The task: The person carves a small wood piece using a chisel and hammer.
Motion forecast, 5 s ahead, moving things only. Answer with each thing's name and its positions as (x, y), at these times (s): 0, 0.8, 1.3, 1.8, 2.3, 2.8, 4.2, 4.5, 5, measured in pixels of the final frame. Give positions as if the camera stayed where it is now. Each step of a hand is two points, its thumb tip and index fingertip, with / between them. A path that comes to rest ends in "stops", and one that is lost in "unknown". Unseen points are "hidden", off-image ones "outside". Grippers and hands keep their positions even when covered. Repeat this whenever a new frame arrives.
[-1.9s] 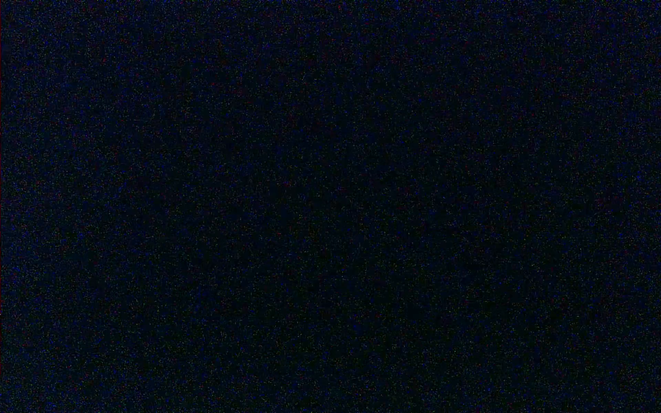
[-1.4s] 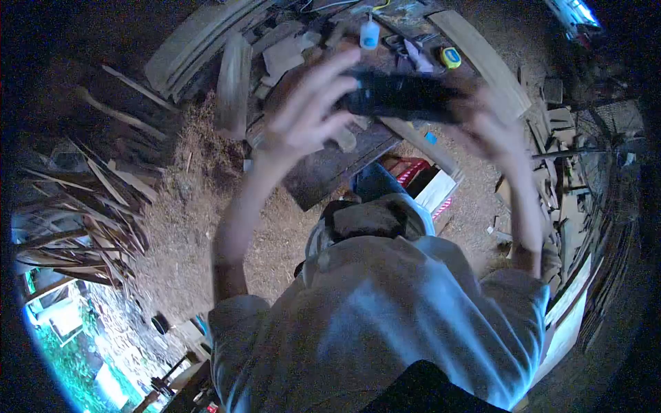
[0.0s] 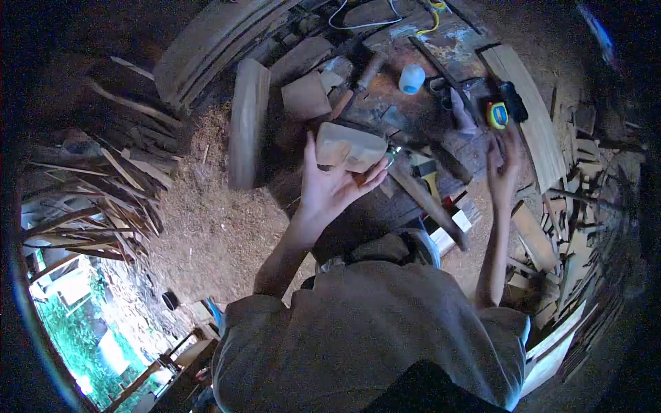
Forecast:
small carved wood piece: (350, 148) (355, 200) (355, 196) (342, 180) (353, 205) (345, 195) (339, 186) stops
narrow chisel with round wooden handle: hidden (361, 141) (365, 124) (389, 133) (441, 218) (407, 210) (361, 181) (380, 187) (371, 164)
left hand: (306, 134)/(369, 144) (360, 220)/(343, 197) (358, 215)/(341, 193) (343, 200)/(324, 180) (352, 219)/(341, 197) (348, 210)/(335, 185) (340, 193)/(334, 168) stops
right hand: (492, 147)/(503, 129) (391, 213)/(385, 204) (361, 146)/(355, 126) (388, 161)/(402, 123) (418, 219)/(432, 197) (376, 211)/(383, 194) (344, 196)/(350, 166) (346, 182)/(356, 172) (339, 173)/(349, 147)

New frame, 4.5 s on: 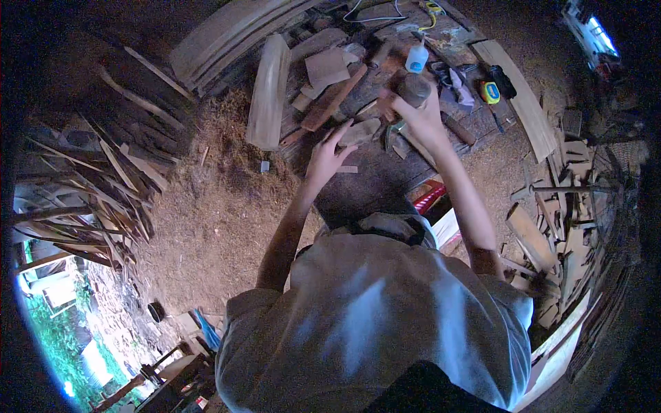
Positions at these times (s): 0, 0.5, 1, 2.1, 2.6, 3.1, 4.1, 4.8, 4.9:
narrow chisel with round wooden handle: (409, 95) (395, 90) (388, 90) (380, 87) (383, 86) (382, 86) (381, 94) (395, 96) (392, 97)
claw hammer with wooden handle: (413, 145) (413, 145) (413, 145) (413, 145) (413, 145) (421, 146) (446, 135) (516, 118) (465, 132)
left hand: (357, 147)/(350, 120) (356, 147)/(349, 121) (357, 146)/(349, 120) (377, 107)/(359, 63) (408, 99)/(409, 83) (409, 102)/(398, 92) (407, 110)/(394, 105) (418, 118)/(408, 96) (420, 117)/(410, 93)
right hand: (379, 92)/(387, 88) (368, 97)/(375, 80) (363, 94)/(369, 94) (357, 98)/(362, 93) (369, 116)/(369, 78) (431, 166)/(441, 154) (445, 140)/(445, 137) (502, 148)/(489, 139) (471, 154)/(466, 150)

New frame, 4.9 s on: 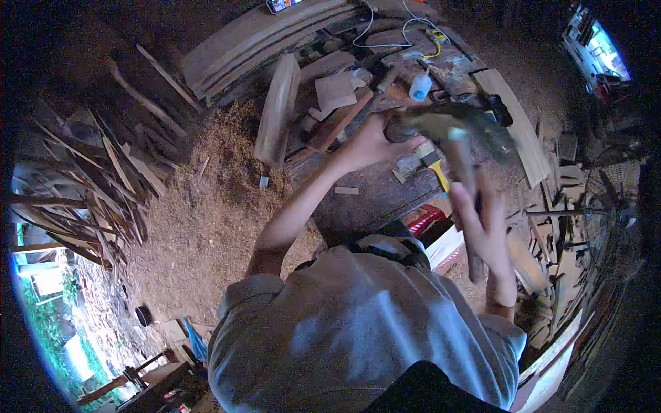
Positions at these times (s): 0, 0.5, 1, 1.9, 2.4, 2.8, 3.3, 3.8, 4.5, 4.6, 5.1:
narrow chisel with round wooden handle: (397, 128) (391, 127) (390, 127) (398, 126) (396, 124) (397, 123) (396, 123) (398, 125) (385, 121) stops
claw hammer with wooden handle: (462, 165) (448, 166) (448, 168) (502, 162) (496, 165) (512, 160) (514, 162) (504, 157) (443, 163) (458, 165) (481, 157)
left hand: (421, 148)/(413, 125) (418, 146)/(410, 125) (418, 143)/(405, 128) (416, 150)/(413, 129) (415, 148)/(409, 128) (416, 142)/(408, 123) (415, 142)/(408, 127) (415, 146)/(414, 128) (402, 136)/(397, 114) (407, 145)/(405, 114) (406, 139)/(401, 121)
right hand: (466, 183)/(461, 180) (442, 200)/(451, 186) (453, 190)/(459, 169) (476, 189)/(485, 163) (467, 192)/(473, 164) (486, 192)/(489, 163) (490, 187)/(491, 174) (482, 185)/(489, 161) (434, 185)/(446, 169) (443, 189)/(454, 181) (460, 182)/(460, 174)

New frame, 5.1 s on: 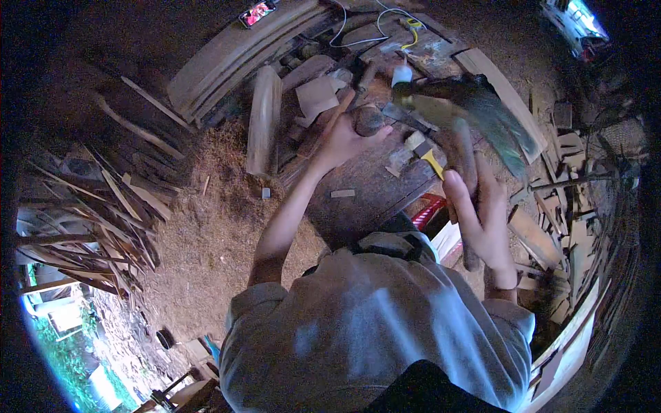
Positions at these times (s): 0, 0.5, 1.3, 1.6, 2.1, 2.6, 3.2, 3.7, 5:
small carved wood piece: hidden hidden hidden (347, 145) (347, 145) (347, 145) (349, 144) (353, 145) (360, 162)
narrow chisel with round wooden handle: (368, 121) (366, 122) (359, 125) (304, 144) (312, 188) (371, 186) (437, 191) stops
claw hammer with wooden handle: (460, 147) (450, 151) (435, 153) (423, 158) stops
left hand: (388, 137)/(381, 119) (384, 139)/(379, 123) (380, 133)/(374, 124) (302, 124)/(297, 127) (286, 166)/(293, 173) (400, 186)/(395, 179) (357, 157)/(339, 137) (352, 150)/(338, 137) (366, 182)/(347, 130)
right hand: (443, 176)/(443, 167) (423, 176)/(434, 154) (425, 169)/(436, 160) (419, 168)/(428, 152) (411, 161)/(417, 147) (373, 214)/(372, 181) (413, 206)/(417, 194) (418, 204)/(422, 194) (413, 199)/(419, 186)

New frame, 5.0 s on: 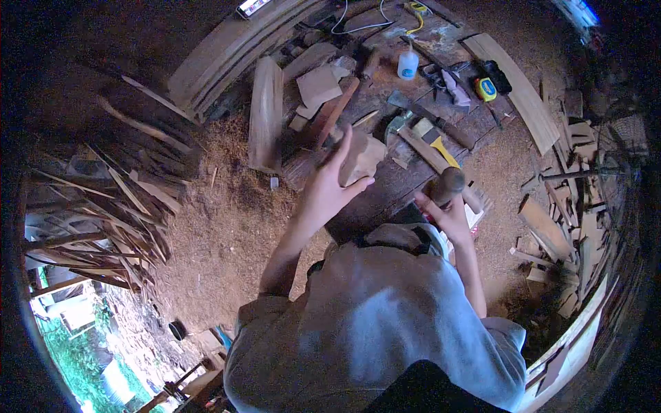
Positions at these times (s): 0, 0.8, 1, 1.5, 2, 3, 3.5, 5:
small carved wood piece: (362, 159) (372, 162) (374, 158) (374, 155) (372, 158) (380, 171) (383, 171) (376, 172)
narrow chisel with round wooden handle: (445, 188) (420, 166) (424, 164) (422, 165) (424, 172) (424, 183) (428, 184) (424, 179)
left hand: (370, 179)/(348, 124) (362, 160)/(357, 153) (364, 157)/(360, 154) (365, 161)/(357, 151) (370, 174)/(359, 147) (377, 189)/(372, 162) stops
right hand: (419, 196)/(426, 181) (389, 169)/(400, 151) (408, 154)/(408, 153) (395, 168)/(399, 150) (398, 163)/(403, 164) (398, 189)/(412, 168) (398, 180)/(407, 168) (395, 187)/(402, 169)

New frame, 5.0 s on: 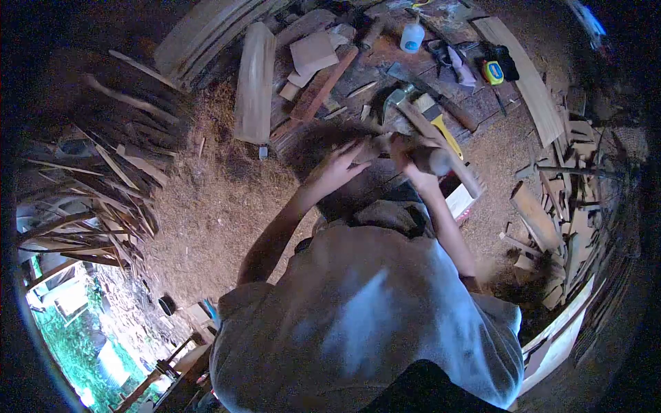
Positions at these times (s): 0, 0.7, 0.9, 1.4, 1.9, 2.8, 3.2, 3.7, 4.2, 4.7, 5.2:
small carved wood piece: (374, 148) (374, 147) (377, 146) (358, 145) (363, 131) (337, 131) (347, 159) (357, 159) (318, 138) (360, 148) (365, 152)
narrow chisel with round wooden handle: (423, 158) (423, 165) (425, 174) (454, 178) (420, 202) (420, 174) (408, 63) (412, 63) (426, 70) stops
left hand: (370, 165)/(367, 140) (367, 164)/(366, 142) (366, 164)/(363, 149) (351, 157)/(347, 130) (347, 152)/(337, 120) (327, 145)/(318, 125) (334, 165)/(328, 149) (344, 159)/(345, 157) (304, 139)/(305, 138) (355, 163)/(344, 141) (364, 168)/(356, 140)
right hand: (392, 164)/(400, 146) (395, 167)/(403, 152) (393, 173)/(402, 156) (445, 164)/(438, 164) (403, 201)/(397, 159) (402, 179)/(402, 149) (402, 72)/(416, 56) (419, 77)/(419, 56) (464, 113)/(469, 97) (457, 121)/(465, 105) (458, 127)/(466, 119)

